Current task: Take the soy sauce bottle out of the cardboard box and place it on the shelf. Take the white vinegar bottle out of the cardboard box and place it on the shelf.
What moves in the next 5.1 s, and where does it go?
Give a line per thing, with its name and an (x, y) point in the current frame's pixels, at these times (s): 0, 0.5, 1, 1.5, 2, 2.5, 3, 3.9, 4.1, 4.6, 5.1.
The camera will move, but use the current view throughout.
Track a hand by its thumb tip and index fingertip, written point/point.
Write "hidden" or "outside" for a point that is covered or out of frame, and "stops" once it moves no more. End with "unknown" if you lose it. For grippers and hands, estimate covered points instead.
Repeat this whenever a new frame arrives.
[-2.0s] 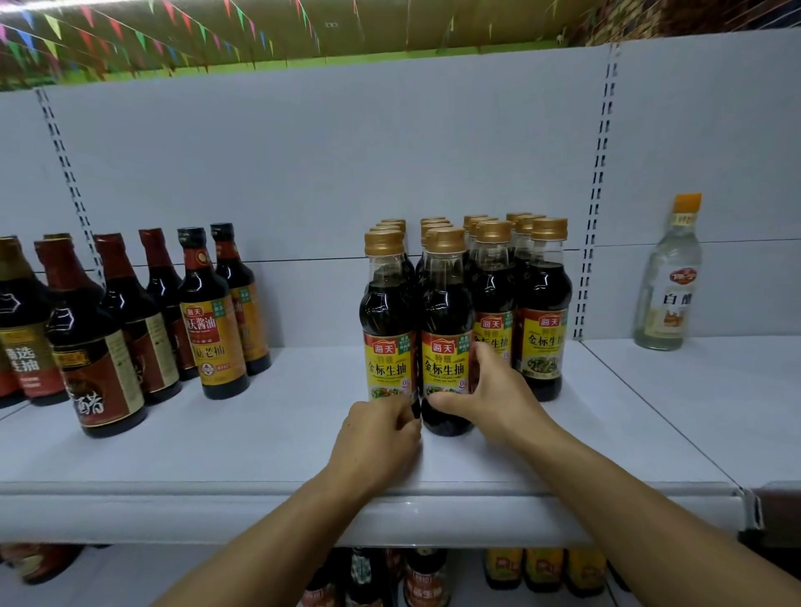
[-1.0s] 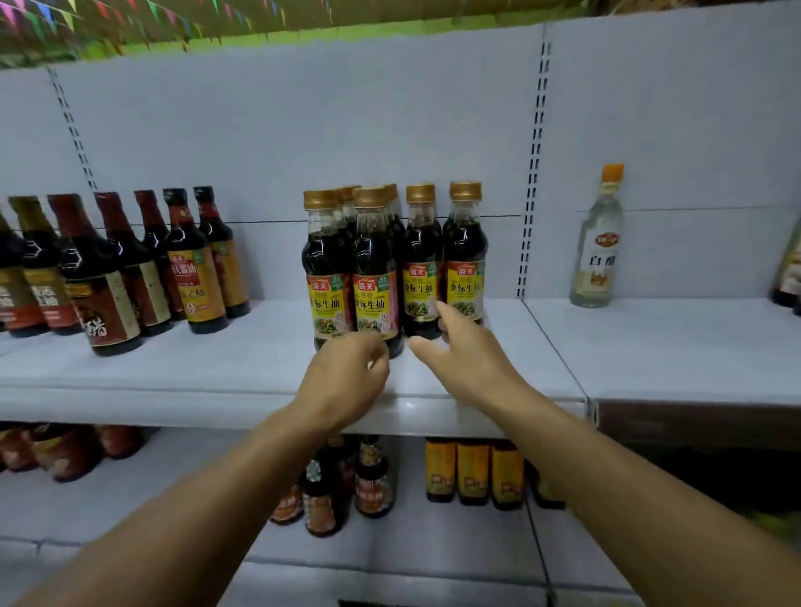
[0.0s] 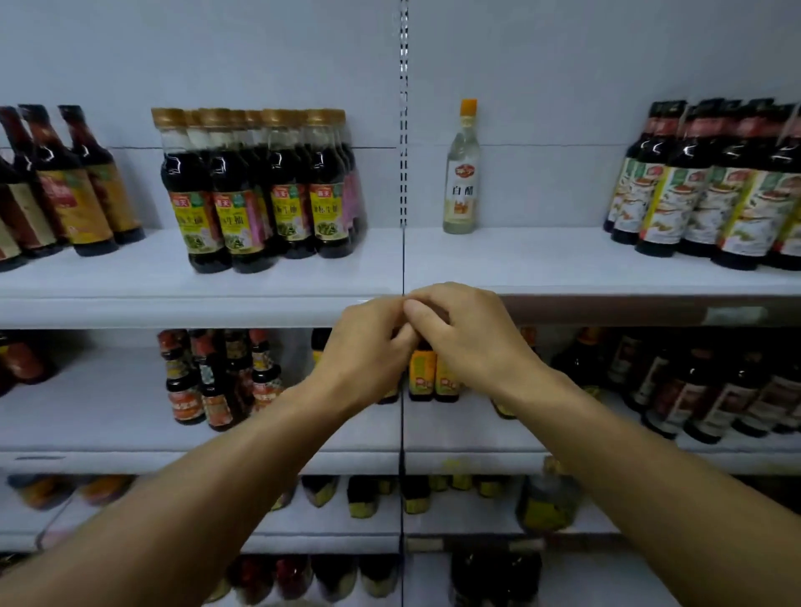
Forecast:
clear white vinegar bottle with orange cap: hidden outside outside outside outside outside outside outside outside (461, 549) (495, 431)
left hand: (414, 315)/(436, 323) (476, 382)/(496, 394) (471, 458)/(481, 464) (485, 531)/(491, 535) outside outside outside outside outside (471, 558)/(468, 558) (504, 416)/(496, 424)
right hand: (409, 298)/(399, 312) (466, 371)/(453, 372) (464, 446)/(460, 447) (480, 518)/(476, 521) outside outside outside outside outside (448, 541)/(469, 532) (468, 403)/(492, 398)

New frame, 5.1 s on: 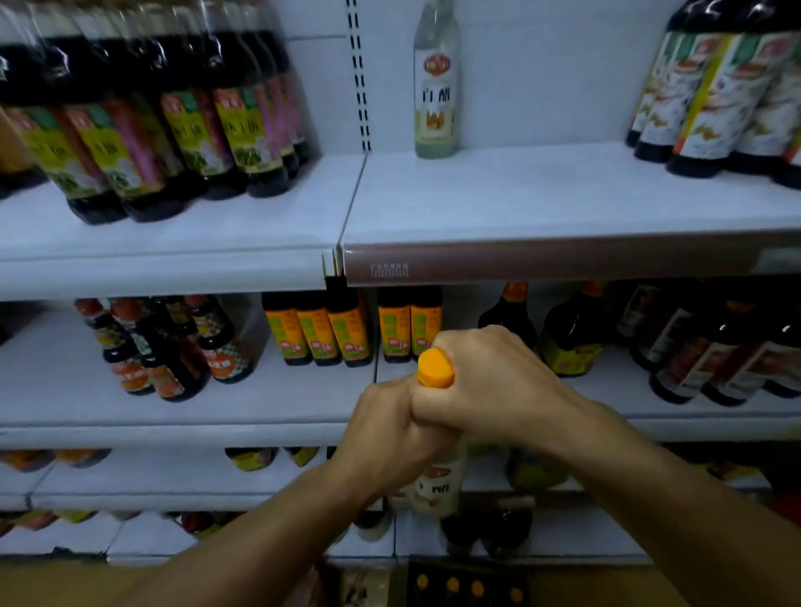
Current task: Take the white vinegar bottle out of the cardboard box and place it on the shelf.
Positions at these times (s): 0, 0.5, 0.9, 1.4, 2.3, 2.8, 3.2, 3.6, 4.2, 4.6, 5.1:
clear white vinegar bottle with orange cap: (437, 441) (471, 254) (528, 111) (494, 27) (484, 96) (486, 87) (483, 85) stops
left hand: (457, 411)/(447, 420) (521, 141)/(519, 160) outside outside (465, 155)/(461, 139) (463, 157)/(454, 171) (459, 158)/(452, 168) (460, 160)/(451, 169) (498, 172)/(481, 157) (541, 198)/(537, 173) (495, 329)/(499, 319)
right hand: (407, 395)/(443, 387) (435, 74)/(495, 86) outside (503, 42)/(515, 14) (462, 114)/(475, 96) (464, 108)/(476, 92) (463, 106)/(477, 90) (471, 107)/(486, 98) (502, 130)/(506, 125) (542, 173)/(525, 186) (488, 305)/(482, 332)

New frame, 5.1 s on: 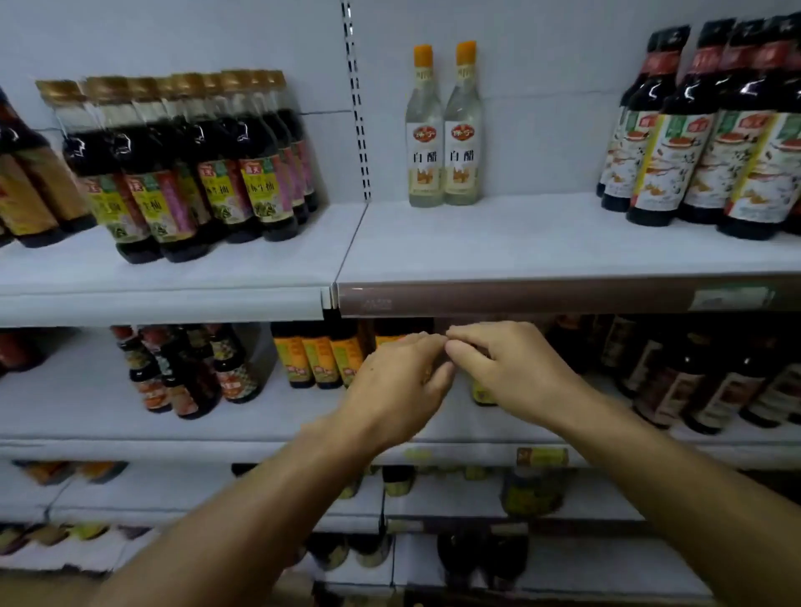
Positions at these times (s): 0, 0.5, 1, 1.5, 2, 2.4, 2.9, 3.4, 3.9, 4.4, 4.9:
clear white vinegar bottle with orange cap: hidden outside outside outside outside outside (388, 604) (366, 526) (364, 386) (416, 196) (495, 112)
left hand: (454, 358)/(461, 350) (422, 517)/(432, 495) outside/(417, 592) outside outside outside outside/(411, 589) (409, 553)/(393, 515) (418, 357)/(408, 312) (470, 137)/(445, 140) (553, 38)/(519, 36)
right hand: (447, 338)/(445, 360) (434, 499)/(433, 509) (440, 598)/(432, 601) outside outside outside outside/(397, 595) (367, 516)/(384, 491) (351, 273)/(369, 242) (450, 154)/(432, 163) (478, 175)/(490, 137)

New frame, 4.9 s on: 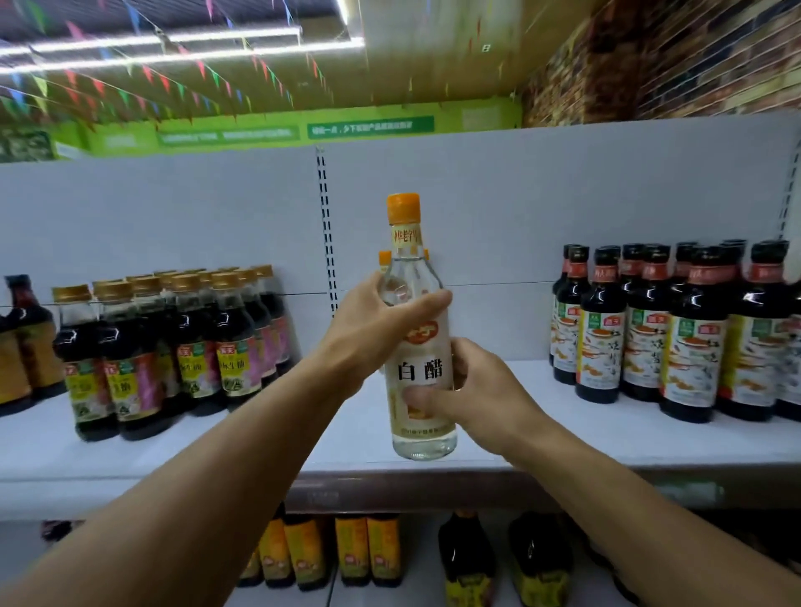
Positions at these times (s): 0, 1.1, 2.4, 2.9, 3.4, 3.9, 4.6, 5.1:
clear white vinegar bottle with orange cap: (417, 338) (457, 315) stops
left hand: (451, 296)/(430, 287) (431, 377)/(419, 348) (429, 369)/(420, 345) (448, 372)/(444, 348) (483, 490)/(481, 449) outside outside outside
right hand: (404, 391)/(416, 356) (446, 339)/(455, 324) (448, 338)/(465, 322) (452, 338)/(453, 321) (466, 467)/(455, 435) outside/(396, 589) outside outside

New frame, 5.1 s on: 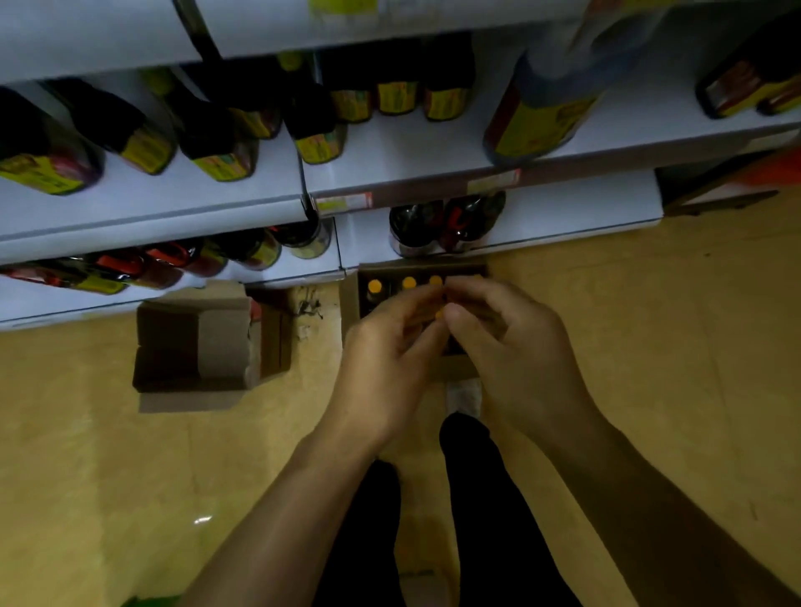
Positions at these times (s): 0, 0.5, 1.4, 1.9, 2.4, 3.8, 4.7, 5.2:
clear white vinegar bottle with orange cap: (417, 318) (417, 318) (406, 316) (410, 311) (403, 289) hidden hidden hidden
left hand: (447, 315)/(459, 282) (427, 340)/(435, 332) (396, 325)/(401, 304) (420, 325)/(416, 300) (431, 290)/(421, 266) unknown
right hand: (453, 303)/(442, 272) (429, 322)/(429, 314) (407, 313)/(404, 307) (407, 309)/(408, 300) (390, 285)/(398, 242) unknown

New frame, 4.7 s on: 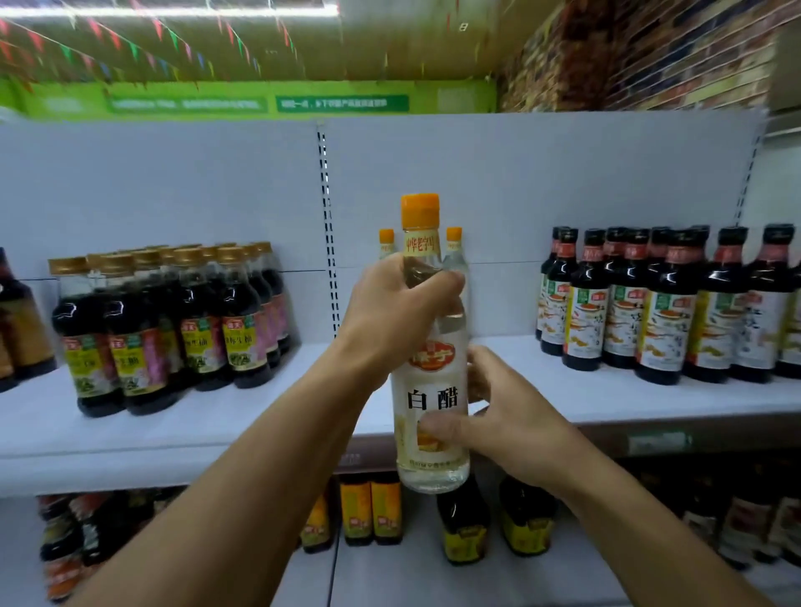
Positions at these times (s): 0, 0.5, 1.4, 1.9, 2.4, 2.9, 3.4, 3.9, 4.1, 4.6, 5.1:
clear white vinegar bottle with orange cap: (429, 354) (452, 311) (389, 299) (388, 304) (390, 301) (387, 300) (387, 299) (387, 299) (387, 299) (387, 299) hidden
left hand: (460, 271)/(459, 291) (481, 260)/(461, 253) (393, 321)/(394, 317) (391, 321)/(391, 319) (392, 320)/(393, 314) (390, 321)/(391, 314) (384, 333)/(388, 319) (428, 387)/(421, 353) (434, 424)/(421, 386) (391, 533)/(406, 499) outside
right hand: (413, 415)/(427, 357) (436, 371)/(445, 333) (376, 333)/(381, 317) (377, 337)/(384, 322) (380, 333)/(391, 317) (375, 334)/(386, 312) (390, 332)/(387, 322) (424, 383)/(409, 372) (427, 420)/(413, 412) (381, 517)/(374, 514) outside

